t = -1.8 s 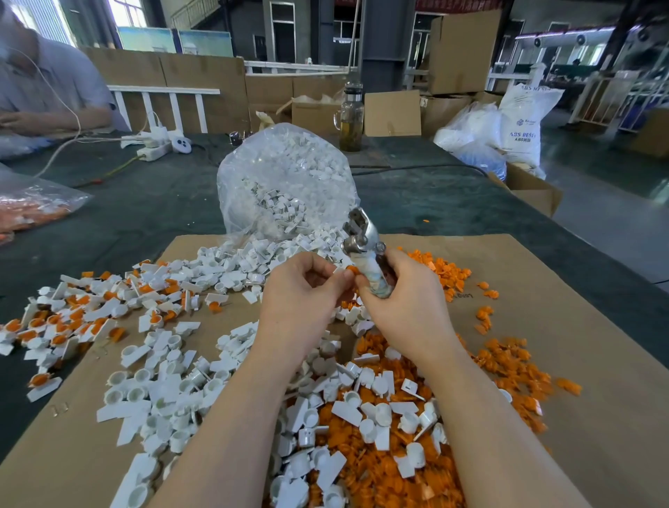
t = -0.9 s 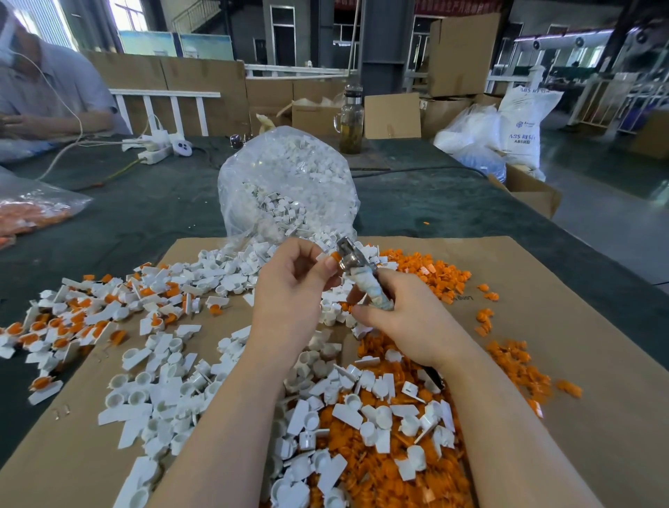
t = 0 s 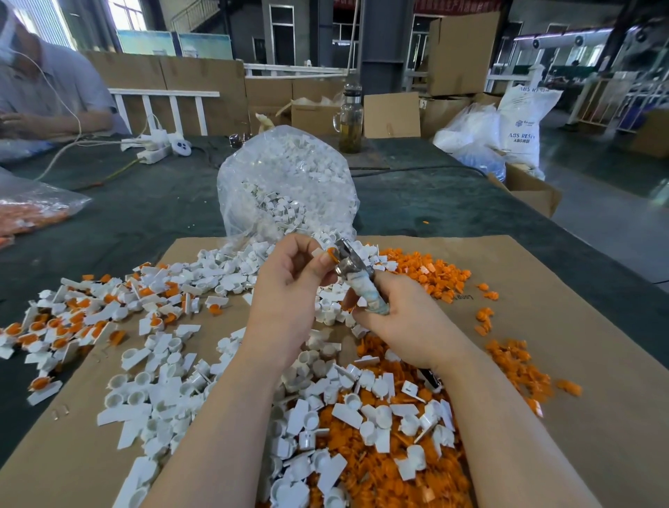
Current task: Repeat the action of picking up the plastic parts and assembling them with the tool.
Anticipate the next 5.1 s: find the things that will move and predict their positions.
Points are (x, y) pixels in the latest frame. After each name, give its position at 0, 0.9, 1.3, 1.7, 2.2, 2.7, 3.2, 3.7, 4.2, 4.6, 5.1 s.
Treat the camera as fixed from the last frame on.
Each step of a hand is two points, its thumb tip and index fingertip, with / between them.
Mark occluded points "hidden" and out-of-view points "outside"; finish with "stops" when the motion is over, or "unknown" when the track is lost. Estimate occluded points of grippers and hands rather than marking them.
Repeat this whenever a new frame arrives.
metal pliers with taped handle: (360, 279) (361, 277) (362, 278) (351, 278) (374, 253) (376, 260) (373, 263) (373, 259) (393, 243) (389, 245) (390, 236)
small orange plastic insert: (331, 252) (252, 248) hidden hidden hidden hidden hidden hidden hidden hidden hidden
white plastic tabbed cap: (319, 252) (261, 247) hidden hidden hidden hidden hidden hidden hidden hidden hidden
small orange plastic insert: hidden hidden hidden hidden hidden hidden hidden (356, 287) (359, 280) (358, 282) (352, 272)
left hand: (328, 254)/(328, 259) (256, 250)/(260, 252) (205, 252)/(216, 256) (370, 285)/(357, 273) (381, 320)/(373, 300) (352, 333)/(355, 321) (369, 336)/(382, 324) (352, 290)/(358, 289) (346, 288)/(334, 283) (344, 320)/(340, 322) (335, 278)/(329, 280)
right hand: (347, 308)/(351, 304) (348, 301)/(363, 299) (350, 299)/(367, 298) (358, 314)/(365, 299) (387, 283)/(378, 255) (385, 284)/(388, 284) (373, 296)/(375, 300) (357, 289)/(362, 294) (360, 273)/(368, 281) (363, 277)/(369, 282) (359, 268)/(363, 271)

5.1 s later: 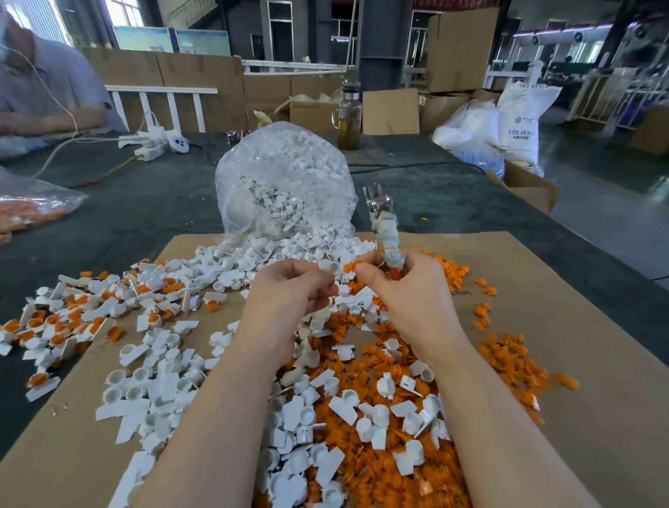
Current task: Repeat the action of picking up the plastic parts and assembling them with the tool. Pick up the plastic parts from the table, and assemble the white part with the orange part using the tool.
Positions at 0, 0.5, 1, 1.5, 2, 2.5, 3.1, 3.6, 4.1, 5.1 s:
metal pliers with taped handle: (388, 231) (373, 233) (381, 229) (372, 233) (366, 244) (352, 269) (346, 269) (364, 264) (370, 260) (372, 243)
small orange plastic insert: (350, 267) (348, 261) (353, 260) (349, 259) (336, 254) (318, 242) (314, 243) hidden hidden hidden
white plastic tabbed cap: (327, 269) (335, 262) (343, 262) (338, 260) (323, 253) (306, 243) (303, 244) hidden hidden hidden
left hand: (332, 273)/(327, 275) (343, 271)/(335, 269) (348, 269)/(341, 265) (345, 264)/(339, 261) (329, 252)/(325, 256) (314, 243)/(313, 246) (311, 245)/(310, 247) (186, 275)/(188, 262) (347, 303)/(354, 300) (357, 284)/(347, 274)
right hand: (357, 263)/(361, 266) (353, 258)/(361, 262) (356, 257)/(365, 259) (351, 260)/(355, 261) (354, 268)/(355, 279) (344, 301)/(341, 297) (351, 302)/(344, 305) (361, 284)/(368, 297) (366, 279)/(371, 288) (346, 278)/(347, 278)

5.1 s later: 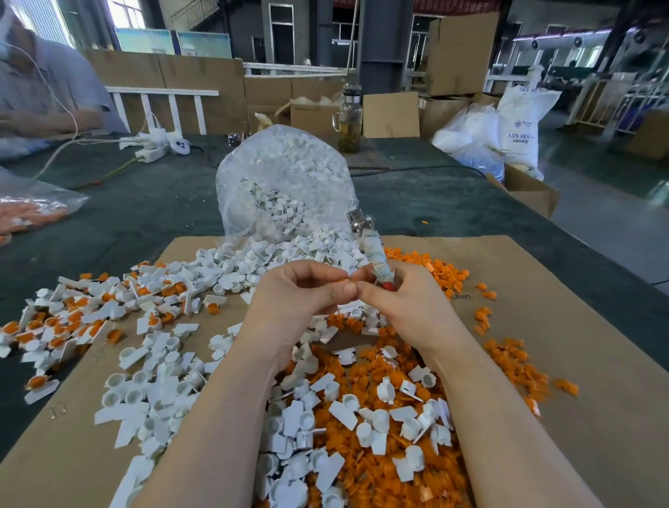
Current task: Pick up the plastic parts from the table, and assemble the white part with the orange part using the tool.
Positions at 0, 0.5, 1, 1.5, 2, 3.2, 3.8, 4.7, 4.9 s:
metal pliers with taped handle: (373, 247) (386, 243) (377, 246) (376, 243) (376, 244) (370, 247) (354, 276) (368, 251) (359, 268)
small orange plastic insert: (350, 280) (361, 277) (356, 279) (354, 274) (352, 268) (344, 268) (320, 250) (343, 263) (323, 251)
white plastic tabbed cap: hidden hidden hidden (334, 280) (339, 270) (334, 266) (308, 250) (331, 260) (311, 249)
left hand: (358, 288)/(349, 278) (357, 356)/(359, 347) (363, 357)/(354, 346) (345, 281)/(337, 281) (349, 275)/(342, 278) (341, 263)/(333, 270) (316, 251)/(311, 253) (336, 259)/(331, 264) (318, 251)/(317, 253)
right hand: (347, 282)/(348, 282) (367, 273)/(368, 275) (362, 274)/(363, 275) (360, 269)/(363, 273) (357, 267)/(366, 271) (358, 285)/(352, 278) (347, 315)/(343, 305) (348, 278)/(352, 278) (343, 303)/(347, 296)

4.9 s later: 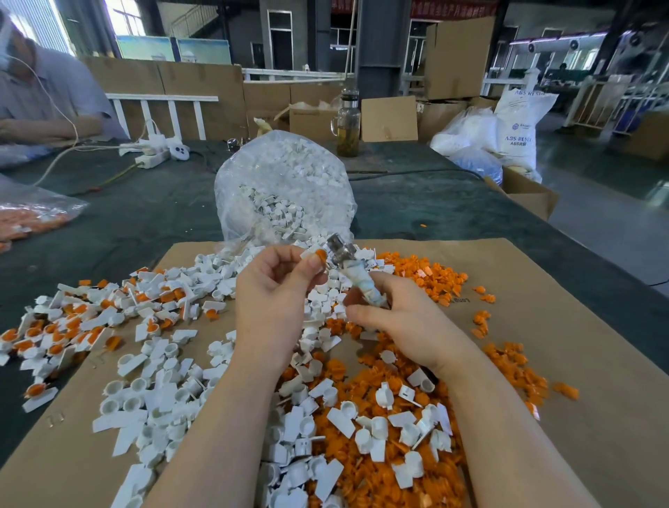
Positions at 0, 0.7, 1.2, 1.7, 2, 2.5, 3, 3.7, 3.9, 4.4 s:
metal pliers with taped handle: (356, 272) (346, 281) (351, 283) (370, 271) (374, 272) (350, 299) (349, 303) (365, 257) (369, 253) (370, 252)
small orange plastic insert: (321, 256) (315, 254) (201, 262) hidden hidden hidden hidden hidden hidden hidden
white plastic tabbed cap: (308, 255) (302, 254) (210, 259) hidden hidden hidden hidden hidden hidden hidden
left hand: (316, 256)/(315, 258) (311, 257)/(309, 260) (208, 264)/(213, 261) (190, 265)/(195, 262) (335, 309)/(334, 310) (347, 349)/(332, 325) (344, 351)/(334, 338) (336, 282)/(332, 276) (326, 276)/(332, 269) (326, 272)/(326, 269)
right hand: (341, 308)/(345, 301) (339, 307)/(347, 319) (346, 305)/(352, 305) (367, 294)/(378, 305) (373, 295)/(386, 306) (354, 319)/(366, 313) (352, 326)/(364, 321) (351, 282)/(355, 278) (349, 275)/(355, 275) (351, 274)/(354, 269)

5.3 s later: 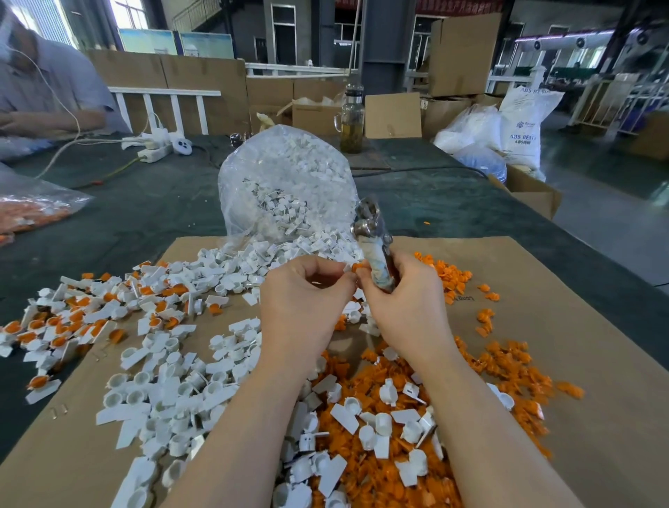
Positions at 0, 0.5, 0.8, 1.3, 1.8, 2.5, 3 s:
metal pliers with taped handle: (375, 249) (376, 256) (363, 274) (360, 279) (356, 280) (365, 308) (366, 311)
small orange plastic insert: (355, 267) (339, 262) (332, 256) (331, 254) (326, 253) hidden hidden
white plastic tabbed cap: (346, 268) (327, 261) (319, 257) (319, 255) (315, 254) hidden hidden
left hand: (356, 268)/(351, 268) (335, 264)/(329, 263) (328, 257)/(323, 256) (328, 258)/(324, 256) (322, 257)/(321, 255) (156, 270)/(183, 257) (198, 190)/(238, 201)
right hand: (357, 269)/(367, 273) (359, 291)/(357, 282) (353, 315)/(350, 303) (351, 314)/(345, 306) (355, 310)/(354, 312) (347, 332)/(368, 287) (348, 337)/(369, 287)

